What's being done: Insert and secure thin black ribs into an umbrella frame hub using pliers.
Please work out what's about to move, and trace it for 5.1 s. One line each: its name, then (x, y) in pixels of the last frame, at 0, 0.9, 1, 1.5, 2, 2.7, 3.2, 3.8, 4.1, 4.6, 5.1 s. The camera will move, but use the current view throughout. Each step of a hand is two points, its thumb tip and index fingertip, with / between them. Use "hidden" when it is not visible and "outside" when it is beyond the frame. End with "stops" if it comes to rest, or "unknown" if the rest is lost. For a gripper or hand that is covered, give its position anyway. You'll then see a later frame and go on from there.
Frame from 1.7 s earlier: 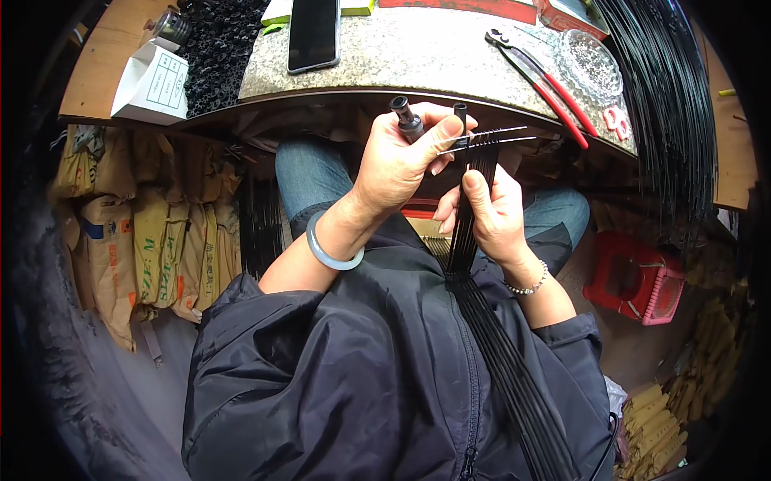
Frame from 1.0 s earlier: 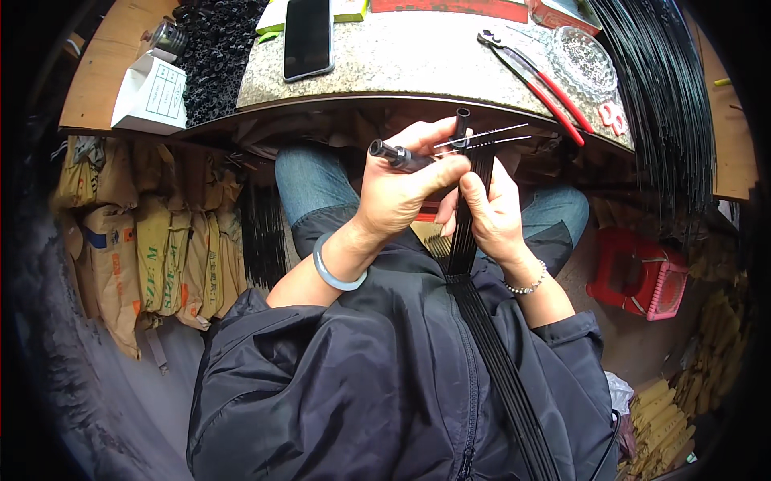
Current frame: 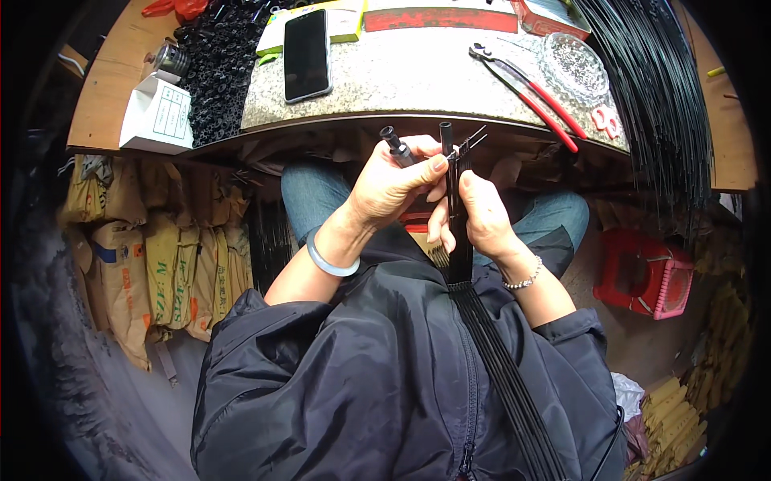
black plastic umbrella hub: (399, 147) (397, 143) (398, 144) (399, 141) (387, 124) (446, 105) (445, 107) (447, 107) (445, 107) (455, 116) (472, 125)
left hand: (442, 161)/(444, 158) (437, 160)/(437, 154) (436, 160)/(435, 155) (436, 164)/(439, 160) (423, 131)/(432, 124) (444, 94)/(462, 95) (447, 110)/(464, 107) (458, 133)/(464, 133) (454, 131)/(460, 130) (465, 170)/(465, 127) (468, 176)/(479, 148)
right hand: (467, 170)/(435, 198) (463, 173)/(434, 201) (461, 175)/(434, 203) (470, 168)/(429, 211) (475, 161)/(447, 214) (471, 162)/(442, 209) (473, 160)/(443, 206) (477, 163)/(447, 211) unknown

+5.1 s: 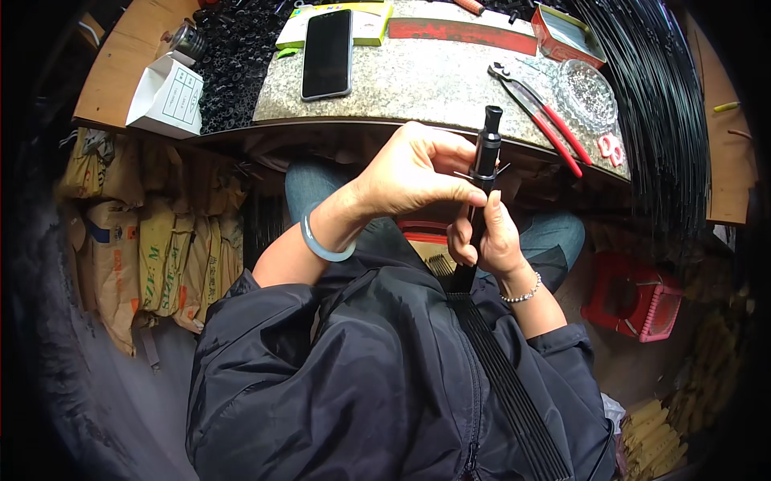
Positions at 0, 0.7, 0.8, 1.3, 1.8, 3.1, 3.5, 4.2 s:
umbrella frame with thin black ribs: (464, 274) (475, 152) (477, 154) (453, 177) (449, 181) (443, 180) (445, 180) (434, 178)
black plastic umbrella hub: (488, 149) (482, 55) (491, 58) (487, 90) (476, 91) (462, 88) (461, 81) (441, 83)
left hand: (479, 198)/(491, 172) (439, 83)/(491, 94) (454, 78)/(489, 83) (480, 137)/(476, 109) (464, 132)/(466, 110) (443, 127)/(451, 106) (460, 127)/(447, 97) (446, 132)/(444, 100)
right hand: (500, 189)/(465, 236) (500, 129)/(458, 161) (506, 127)/(453, 161) (477, 157)/(470, 148) (475, 156)/(463, 152) (456, 145)/(448, 140) (461, 150)/(458, 145) (445, 152)/(443, 148)

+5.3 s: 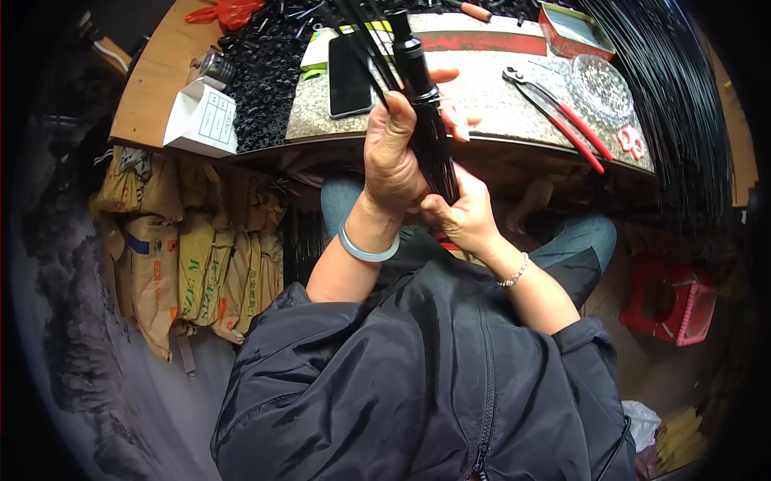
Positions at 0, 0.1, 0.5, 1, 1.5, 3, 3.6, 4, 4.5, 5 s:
red-handled pliers: (558, 114) (558, 114) (558, 114) (558, 114) (545, 100) (516, 207) (512, 189) (539, 177) (552, 93) (549, 97)
umbrella frame with thin black ribs: (431, 144) (430, 133) (434, 156) (435, 152) (412, 147) (422, 151) (425, 158) (443, 157) (457, 157) (456, 165)
black plastic umbrella hub: (411, 60) (412, 69) (434, 97) (424, 90) (383, 87) (421, 88) (427, 96) (465, 102) (467, 95) (468, 115)
left hand: (382, 102)/(449, 71) (458, 145)/(477, 82) (478, 129)/(488, 113) (477, 123)/(486, 105) (458, 121)/(466, 95) (466, 137)/(483, 108) (460, 150)/(483, 120) (462, 150)/(491, 129) (501, 143)/(509, 130) (490, 156)/(499, 136)
right hand: (420, 202)/(427, 191) (421, 193)/(433, 188) (424, 221)/(504, 85) (481, 152)/(494, 158) (559, 127)/(573, 122) (547, 289)/(525, 243) (535, 233)/(517, 173) (559, 209)/(584, 210) (489, 160)/(490, 126) (480, 173)/(491, 138)

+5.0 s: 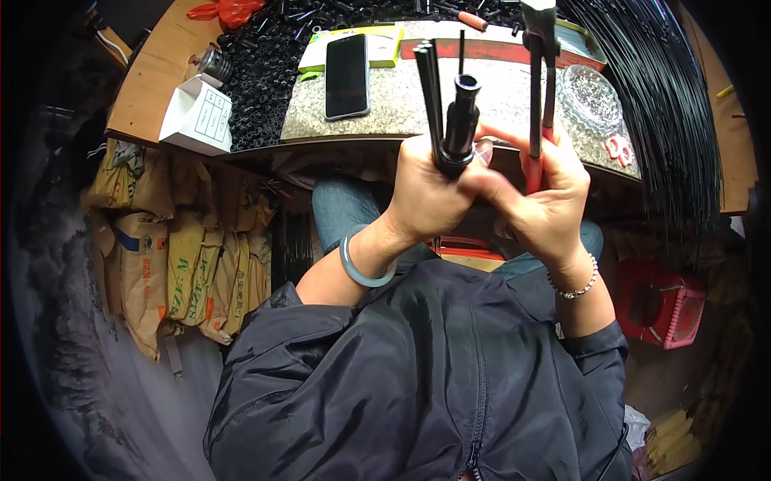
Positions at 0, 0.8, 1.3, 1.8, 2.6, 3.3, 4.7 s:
red-handled pliers: (540, 106) (526, 146) (514, 189) (506, 228) (508, 198) (577, 84) (614, 182)
umbrella frame with thin black ribs: (448, 168) (412, 141) (409, 161) (416, 168) (425, 170) (425, 152) (467, 176)
black plastic umbrella hub: (461, 120) (412, 81) (416, 104) (420, 113) (434, 118) (424, 103) (479, 125)
left hand: (481, 160)/(490, 141) (448, 116)/(461, 98) (449, 142)/(464, 115) (459, 150)/(485, 132) (462, 165)/(487, 142) (466, 131)/(480, 114) (512, 161)/(522, 152)
right hand: (471, 176)/(483, 143) (565, 186)/(569, 168) (538, 220)/(544, 175) (522, 313)/(510, 290) (525, 238)/(509, 204) (590, 105)/(601, 97) (539, 153)/(541, 148)

